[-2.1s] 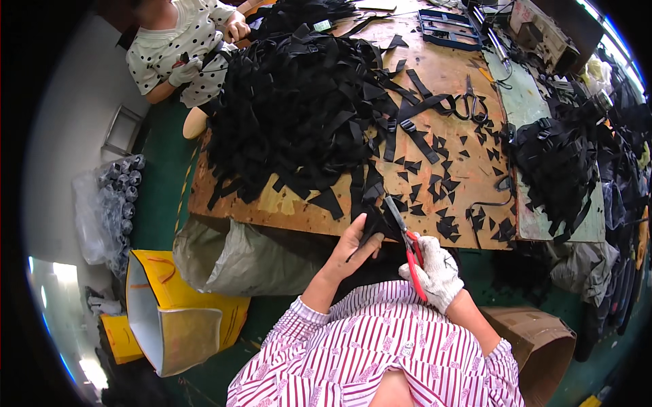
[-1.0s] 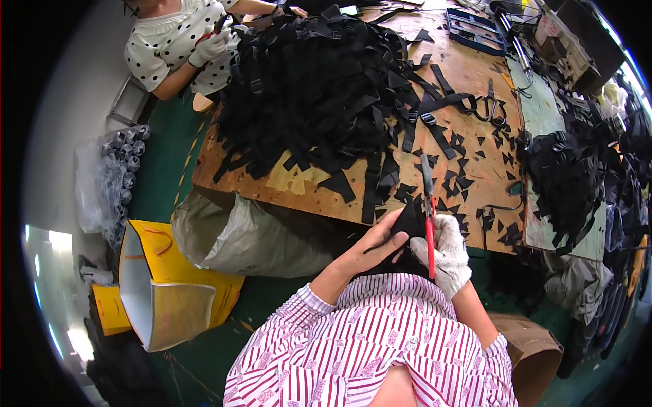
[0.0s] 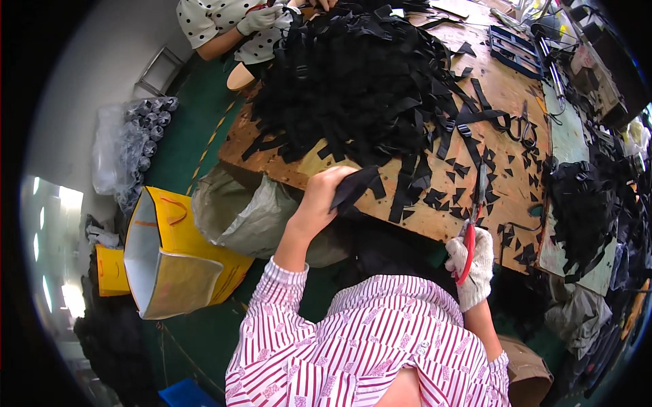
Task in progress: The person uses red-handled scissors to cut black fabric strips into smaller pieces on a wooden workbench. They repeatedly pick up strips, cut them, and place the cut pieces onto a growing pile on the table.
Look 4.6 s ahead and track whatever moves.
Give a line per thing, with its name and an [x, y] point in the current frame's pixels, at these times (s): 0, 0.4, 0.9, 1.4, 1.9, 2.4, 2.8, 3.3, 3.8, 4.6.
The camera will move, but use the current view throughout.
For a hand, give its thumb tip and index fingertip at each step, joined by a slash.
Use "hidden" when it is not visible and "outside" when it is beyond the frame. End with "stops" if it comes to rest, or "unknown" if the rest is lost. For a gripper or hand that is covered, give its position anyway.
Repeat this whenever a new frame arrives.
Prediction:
red-handled scissors: [474, 219] [470, 228] [454, 226] [430, 238] [428, 233] [432, 233] [434, 233] [430, 239] [432, 238] [451, 228]
bunch of black fabric straps: [354, 187] [370, 184] [351, 189] [361, 189] [380, 203] [392, 208] [395, 213] [380, 210] [389, 215] [288, 181]
left hand: [359, 192]/[363, 174] [362, 174]/[366, 168] [379, 186]/[380, 179] [383, 192]/[386, 193] [404, 210]/[401, 204] [411, 213]/[405, 222] [413, 217]/[408, 226] [402, 214]/[397, 210] [409, 219]/[403, 216] [313, 165]/[320, 160]
right hand: [451, 242]/[466, 234] [452, 249]/[465, 241] [435, 257]/[452, 242] [416, 277]/[441, 243] [416, 268]/[441, 229] [419, 267]/[441, 234] [419, 267]/[438, 243] [417, 274]/[442, 232] [417, 273]/[441, 246] [442, 258]/[448, 245]

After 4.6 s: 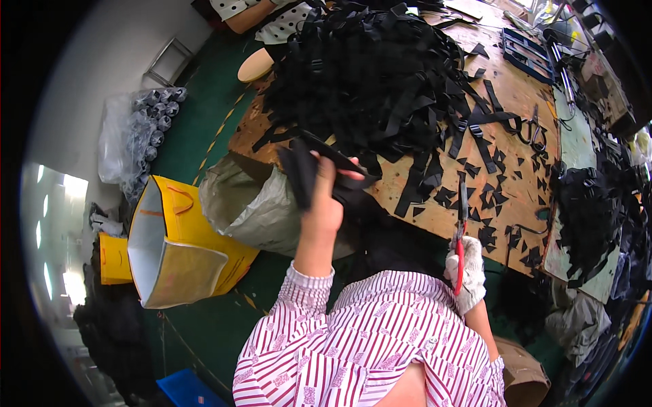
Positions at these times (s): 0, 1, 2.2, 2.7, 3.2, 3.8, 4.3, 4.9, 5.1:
red-handled scissors: [461, 227] [455, 233] [490, 185] [484, 193] [474, 212] [443, 230] stops
bunch of black fabric straps: [302, 173] [306, 137] [412, 217] [425, 216] [379, 183] [391, 191] [391, 193] [401, 202] [399, 198]
left hand: [327, 157]/[334, 153] [328, 133]/[327, 132] [420, 211]/[421, 206] [449, 227]/[456, 211] [407, 190]/[401, 183] [417, 196]/[412, 195] [416, 202]/[410, 196] [420, 217]/[411, 205] [421, 212]/[413, 203]
right hand: [450, 257]/[456, 244] [445, 263]/[453, 248] [461, 207]/[479, 188] [458, 216]/[473, 199] [452, 241]/[473, 220] [430, 263]/[459, 224] [427, 264]/[453, 232] [429, 259]/[453, 227] [427, 263]/[449, 236]

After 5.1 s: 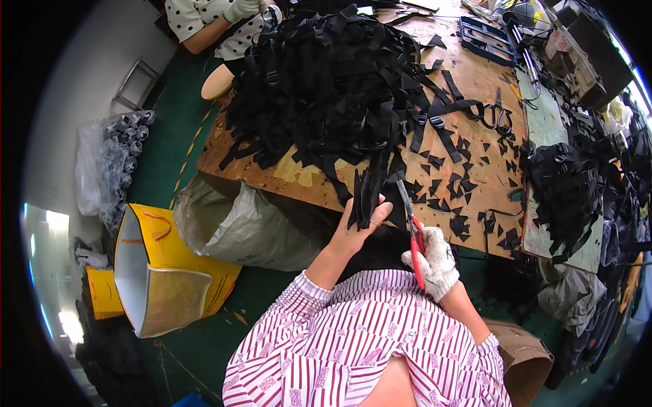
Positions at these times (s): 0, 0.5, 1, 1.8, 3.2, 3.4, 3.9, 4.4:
red-handled scissors: [413, 226] [414, 222] [426, 205] [440, 204] [447, 208] [448, 198] [459, 195] [451, 201]
bunch of black fabric straps: [366, 198] [365, 202] [370, 212] [388, 237] [310, 105] [350, 189] [390, 221] [384, 209]
left hand: [389, 210]/[381, 201] [386, 212]/[379, 204] [394, 221]/[389, 216] [406, 244]/[408, 230] [337, 112]/[332, 108] [377, 191]/[377, 168] [408, 222]/[418, 205] [412, 207]/[410, 192]
right hand: [402, 259]/[421, 230] [403, 255]/[420, 232] [408, 238]/[425, 214] [418, 235]/[438, 210] [430, 232]/[447, 219] [428, 225]/[444, 210] [438, 221]/[443, 200] [435, 228]/[435, 215]

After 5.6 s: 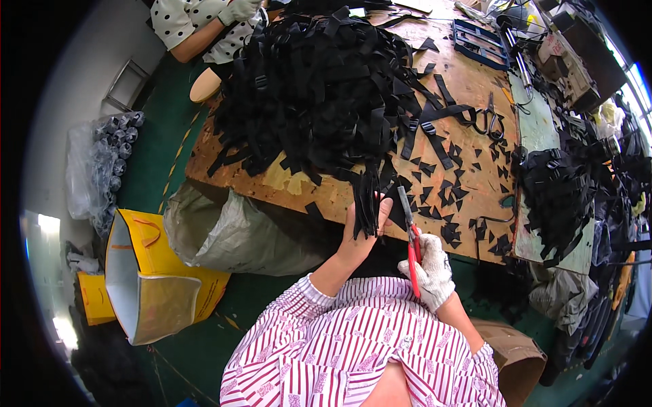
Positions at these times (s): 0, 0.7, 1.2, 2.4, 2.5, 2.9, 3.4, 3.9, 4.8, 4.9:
red-handled scissors: [412, 233] [411, 234] [409, 234] [436, 225] [435, 224] [429, 227] [432, 231] [436, 232] [412, 226] [411, 225]
bunch of black fabric straps: [366, 203] [373, 212] [369, 214] [307, 76] [306, 78] [324, 97] [338, 157] [371, 138] [351, 179] [357, 184]
left hand: [391, 199]/[387, 211] [389, 214]/[382, 211] [386, 215]/[381, 217] [316, 82]/[305, 80] [313, 82]/[300, 78] [337, 107]/[329, 103] [340, 166]/[340, 152] [355, 134]/[363, 117] [380, 177]/[378, 181] [385, 180]/[383, 184]
right hand: [397, 268]/[417, 241] [398, 263]/[415, 237] [398, 263]/[411, 242] [428, 246]/[431, 237] [427, 246]/[431, 237] [420, 246]/[427, 237] [421, 251]/[430, 242] [428, 253]/[432, 244] [399, 257]/[423, 226] [400, 256]/[423, 225]

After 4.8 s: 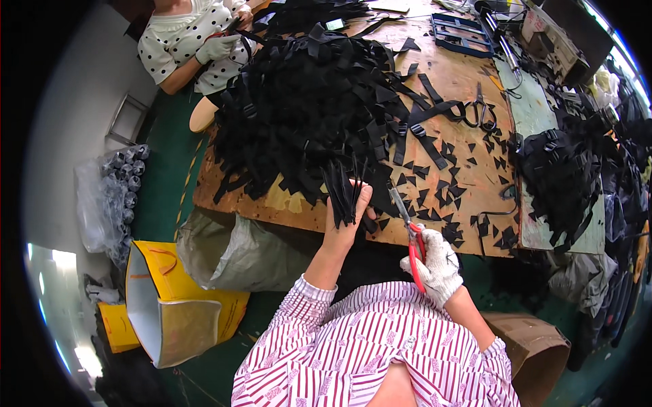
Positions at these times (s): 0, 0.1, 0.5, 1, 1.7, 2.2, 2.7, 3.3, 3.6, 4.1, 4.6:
red-handled scissors: [411, 231] [410, 230] [411, 229] [414, 230] [442, 220] [439, 224] [437, 226] [429, 227] [428, 232] [406, 236] [405, 236]
bunch of black fabric straps: [343, 193] [350, 197] [361, 207] [369, 216] [340, 210] [231, 181] [322, 121] [279, 129] [306, 200] [330, 201] [344, 203]
left hand: [370, 188]/[370, 192] [376, 191]/[376, 194] [370, 200]/[376, 196] [373, 200]/[378, 201] [369, 217]/[367, 195] [261, 172]/[253, 160] [310, 114]/[316, 105] [276, 129]/[272, 115] [308, 178]/[305, 170] [352, 212]/[350, 188] [367, 211]/[365, 195]
right hand: [402, 263]/[422, 230] [402, 262]/[422, 229] [401, 260]/[420, 229] [402, 260]/[420, 235] [433, 236]/[439, 228] [430, 241]/[434, 233] [431, 240]/[434, 236] [424, 246]/[427, 238] [422, 251]/[426, 241] [396, 272]/[415, 243] [399, 268]/[415, 239]

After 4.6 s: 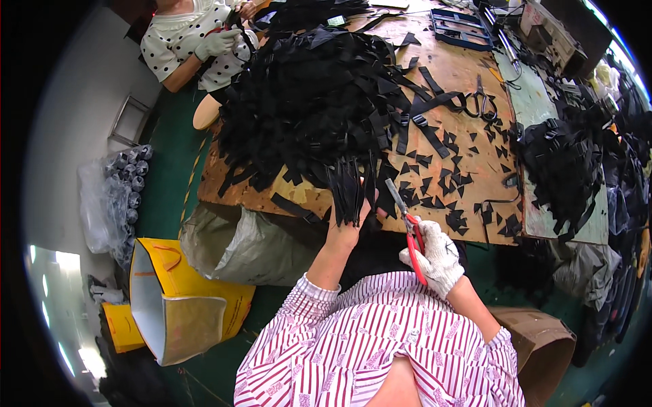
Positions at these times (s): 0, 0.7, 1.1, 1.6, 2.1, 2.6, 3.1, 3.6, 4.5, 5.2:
red-handled scissors: [410, 224] [411, 221] [414, 223] [415, 222] [425, 217] [439, 217] [436, 218] [436, 219] [429, 214] [425, 215]
bunch of black fabric straps: [347, 191] [350, 196] [359, 200] [360, 202] [381, 219] [281, 133] [290, 85] [246, 117] [349, 181] [366, 177]
left hand: [371, 199]/[368, 184] [377, 197]/[372, 187] [383, 199]/[382, 193] [374, 205]/[374, 188] [374, 207]/[382, 192] [311, 121]/[313, 125] [308, 88]/[306, 90] [250, 112]/[246, 104] [367, 180]/[364, 164] [394, 185]/[390, 176]
right hand: [403, 256]/[419, 227] [401, 253]/[420, 226] [404, 252]/[420, 230] [405, 250]/[417, 236] [416, 239]/[425, 229] [430, 235]/[436, 228] [427, 236]/[435, 229] [426, 239]/[434, 231] [420, 245]/[432, 223] [417, 248]/[435, 219]

